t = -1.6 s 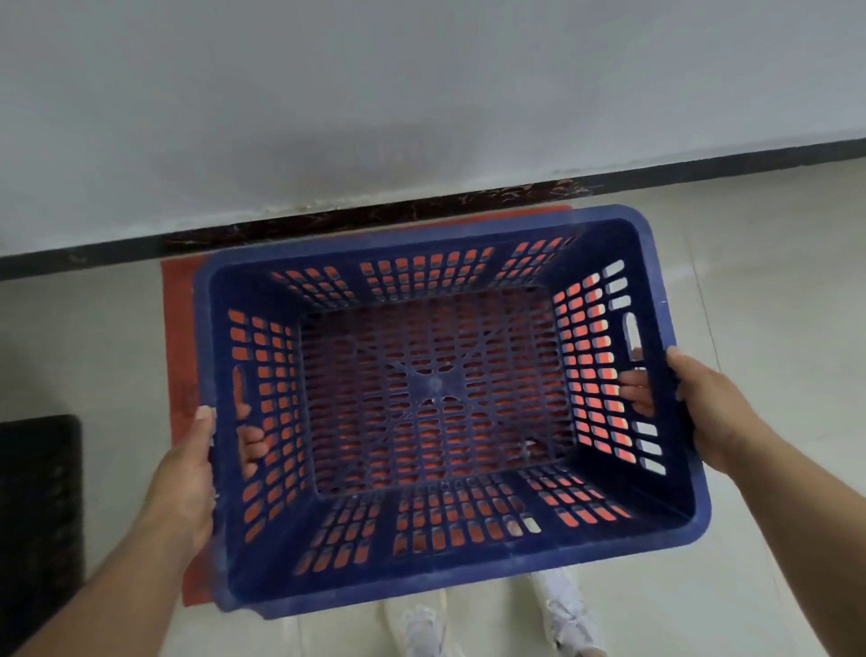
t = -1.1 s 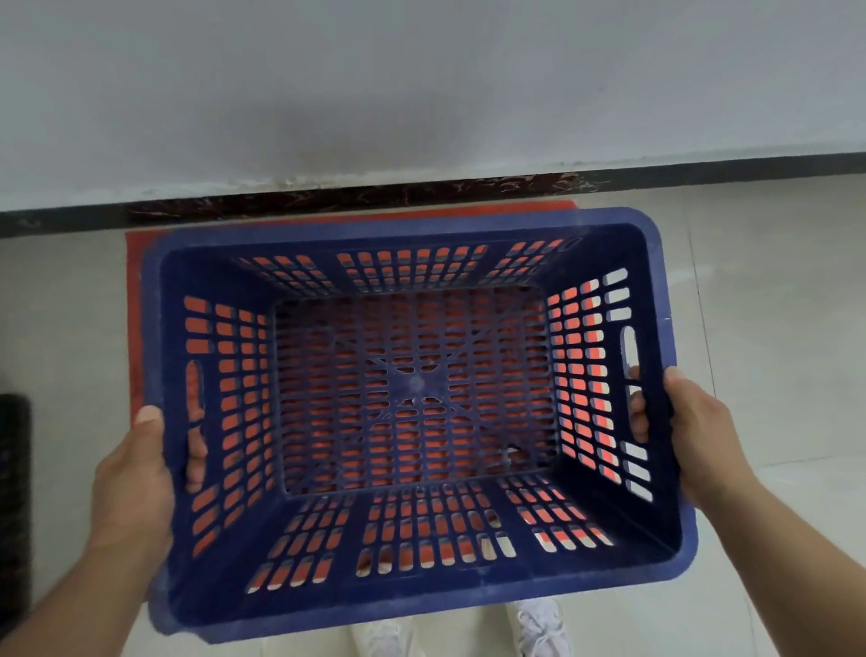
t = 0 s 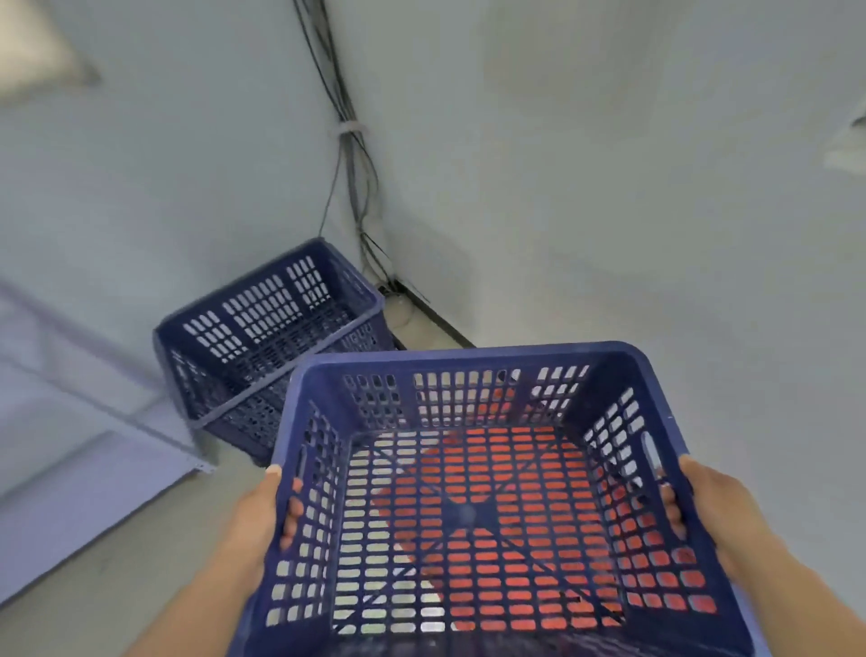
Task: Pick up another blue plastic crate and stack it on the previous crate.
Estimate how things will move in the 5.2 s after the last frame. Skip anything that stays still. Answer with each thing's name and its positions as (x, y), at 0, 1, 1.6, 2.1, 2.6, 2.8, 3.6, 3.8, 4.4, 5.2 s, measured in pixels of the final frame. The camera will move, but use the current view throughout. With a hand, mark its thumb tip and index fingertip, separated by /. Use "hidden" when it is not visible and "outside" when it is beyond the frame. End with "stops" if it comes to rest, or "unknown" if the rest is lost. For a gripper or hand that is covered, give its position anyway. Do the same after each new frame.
blue plastic crate: (480, 508) (186, 314) (212, 248) (217, 248) (214, 246) (210, 243) (219, 251) (216, 253) (221, 257) (209, 250)
left hand: (277, 466)/(303, 489) outside (34, 280)/(55, 285) (54, 278)/(81, 284) (52, 276)/(80, 281) (49, 270)/(76, 276) (54, 282)/(85, 290) (49, 283)/(82, 292) (45, 278)/(48, 306) (70, 324)/(54, 326)
right hand: (676, 463)/(662, 489) (331, 186)/(321, 210) (311, 151)/(308, 170) (309, 163)/(305, 180) (307, 159)/(304, 177) (299, 155)/(296, 173) (307, 164)/(306, 183) (305, 165)/(303, 184) (299, 163)/(324, 179) (335, 192)/(338, 187)

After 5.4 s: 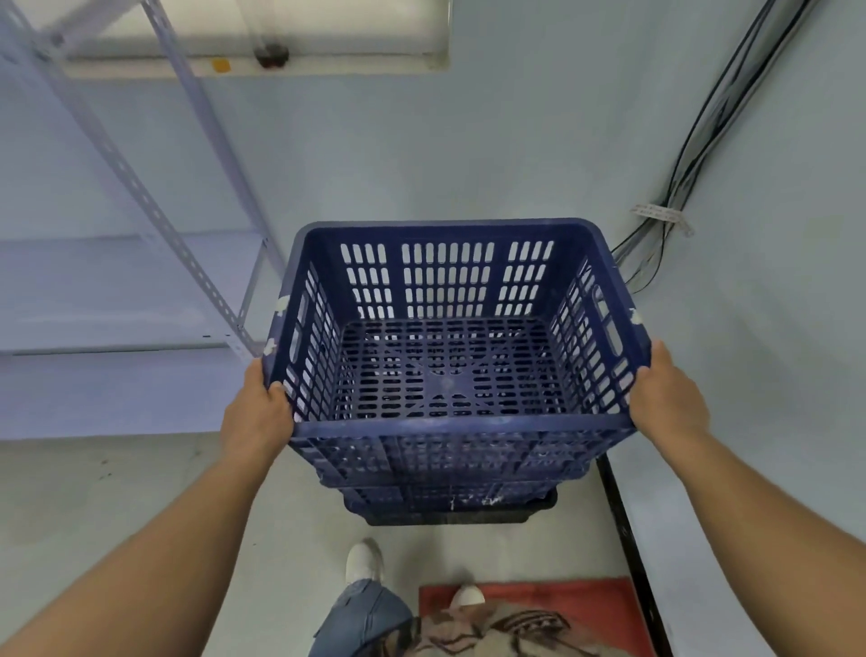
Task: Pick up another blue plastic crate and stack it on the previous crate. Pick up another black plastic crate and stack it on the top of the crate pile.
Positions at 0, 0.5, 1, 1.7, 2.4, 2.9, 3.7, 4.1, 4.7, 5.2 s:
blue plastic crate: (449, 352) (451, 354) (451, 353) (453, 351) (424, 348) (424, 348) (424, 348) hidden hidden hidden
left hand: (271, 382)/(265, 362) (271, 382)/(267, 360) (279, 380)/(273, 359) (323, 371)/(268, 340) (408, 367)/(390, 318) (426, 555)/(451, 483) unknown
right hand: (644, 370)/(645, 355) (648, 371)/(646, 357) (649, 367)/(649, 357) (593, 366)/(625, 344) (582, 404)/(620, 381) outside unknown

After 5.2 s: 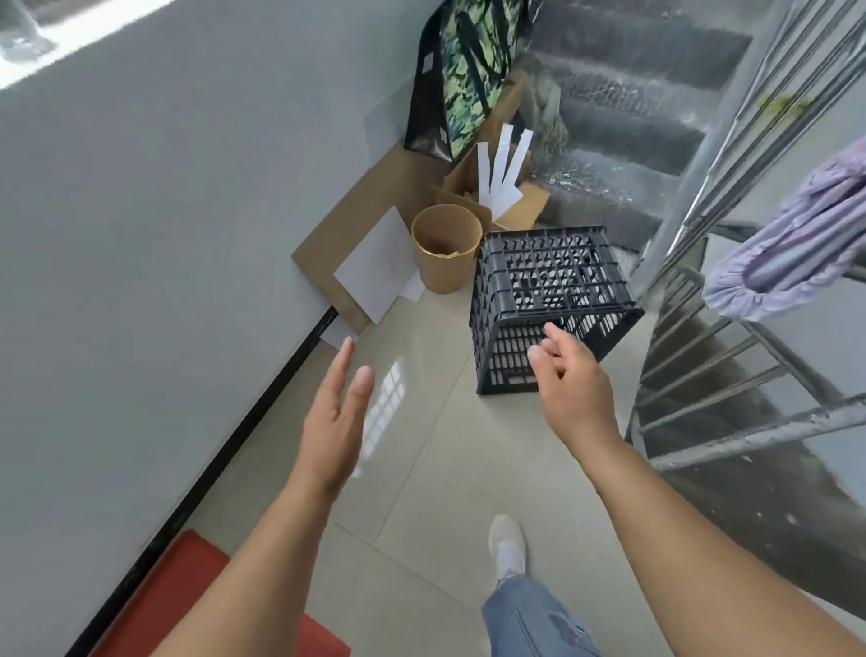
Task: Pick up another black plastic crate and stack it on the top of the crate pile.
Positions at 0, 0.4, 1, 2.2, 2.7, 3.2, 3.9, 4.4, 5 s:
black plastic crate: (548, 309) (548, 309) (548, 309) (493, 343) (404, 425) (397, 456) (395, 492) (347, 525) outside
left hand: (370, 359)/(349, 330) (465, 262)/(447, 252) (478, 300)/(463, 294) (341, 420)/(347, 418) (267, 487)/(276, 484) (266, 508)/(273, 513) (269, 502)/(290, 513) (173, 614)/(202, 608) outside
right hand: (534, 347)/(543, 322) (579, 256)/(585, 247) (562, 305)/(556, 289) (438, 349)/(449, 343) (349, 381)/(366, 388) (408, 367)/(412, 389) (456, 416)/(454, 437) (400, 423)/(394, 442) (190, 593)/(189, 618)

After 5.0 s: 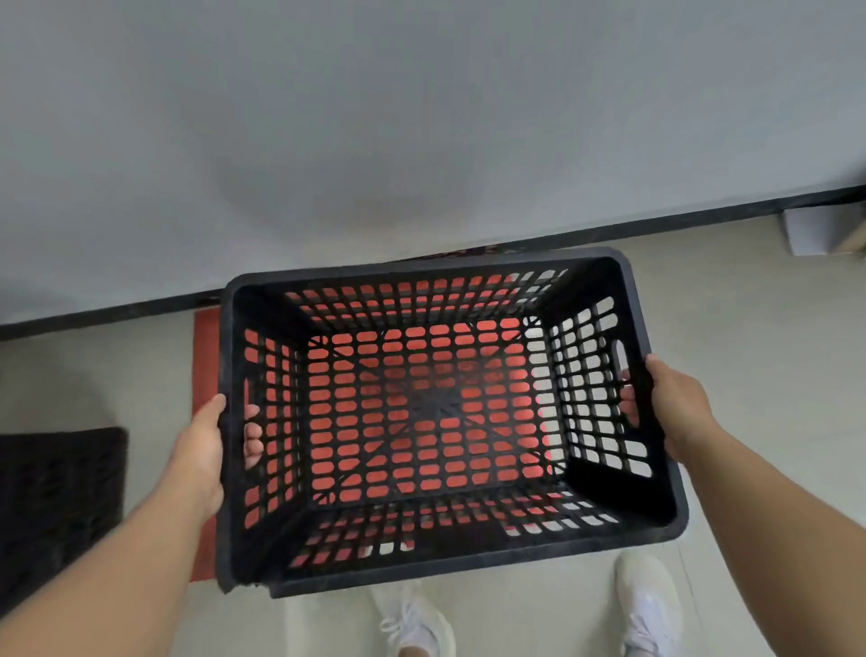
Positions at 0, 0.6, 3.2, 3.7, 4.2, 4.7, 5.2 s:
black plastic crate: (440, 413) (344, 383) hidden hidden hidden hidden hidden
left hand: (220, 398)/(259, 413) (191, 389)/(220, 393) unknown
right hand: (647, 358)/(622, 379) (495, 336)/(474, 353) unknown

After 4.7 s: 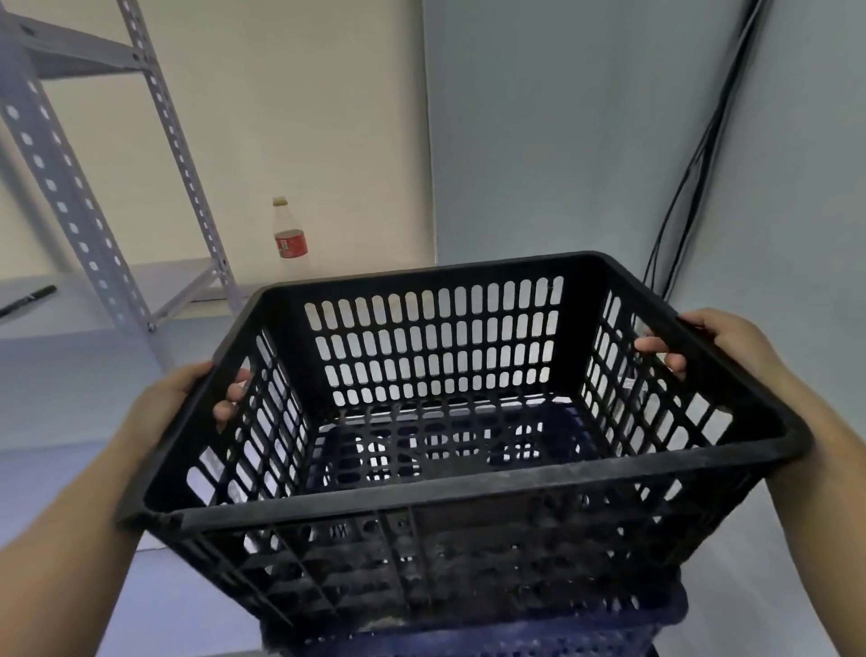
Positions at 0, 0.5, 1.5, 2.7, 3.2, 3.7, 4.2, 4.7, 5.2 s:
black plastic crate: (460, 447) (458, 451) (464, 462) (462, 476) (470, 490) (465, 486) (462, 479) (458, 451) (461, 457)
left hand: (218, 363)/(251, 380) (241, 350)/(268, 368) (221, 435)/(247, 404) (208, 474)/(245, 420) (202, 495)/(247, 428) (203, 481)/(238, 415) (261, 393)/(245, 405) (258, 349)/(255, 320) (276, 365)/(256, 314)
right hand: (676, 313)/(643, 333) (657, 321)/(628, 341) (723, 385)/(699, 371) (721, 404)/(691, 369) (740, 416)/(710, 375) (728, 407)/(703, 377) (658, 372)/(666, 366) (646, 334)/(630, 293) (625, 349)/(638, 296)

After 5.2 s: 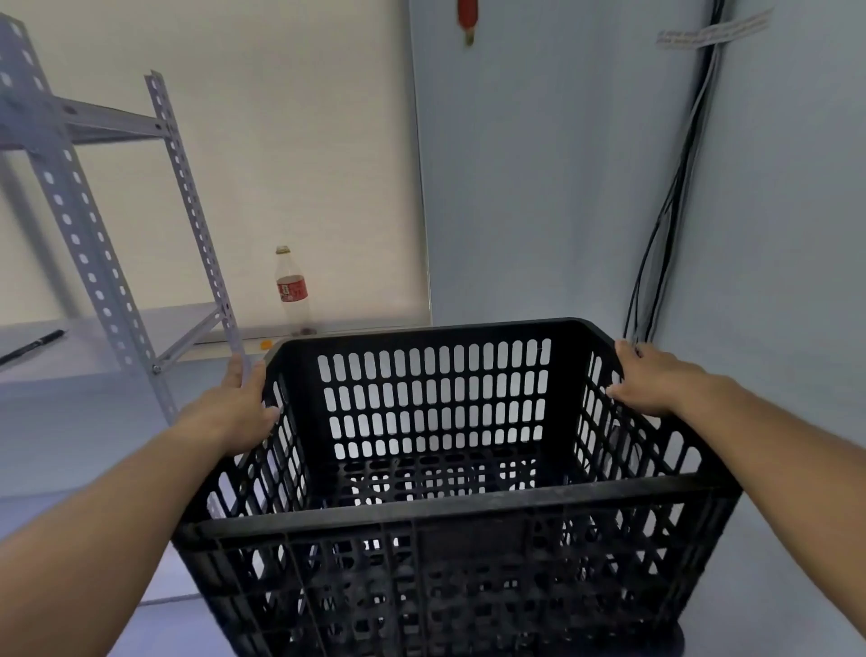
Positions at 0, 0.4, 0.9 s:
left hand: (275, 404)/(258, 356) (305, 408)/(273, 360) (312, 415)/(296, 381)
right hand: (606, 386)/(616, 336) (598, 381)/(605, 336) (600, 395)/(598, 354)

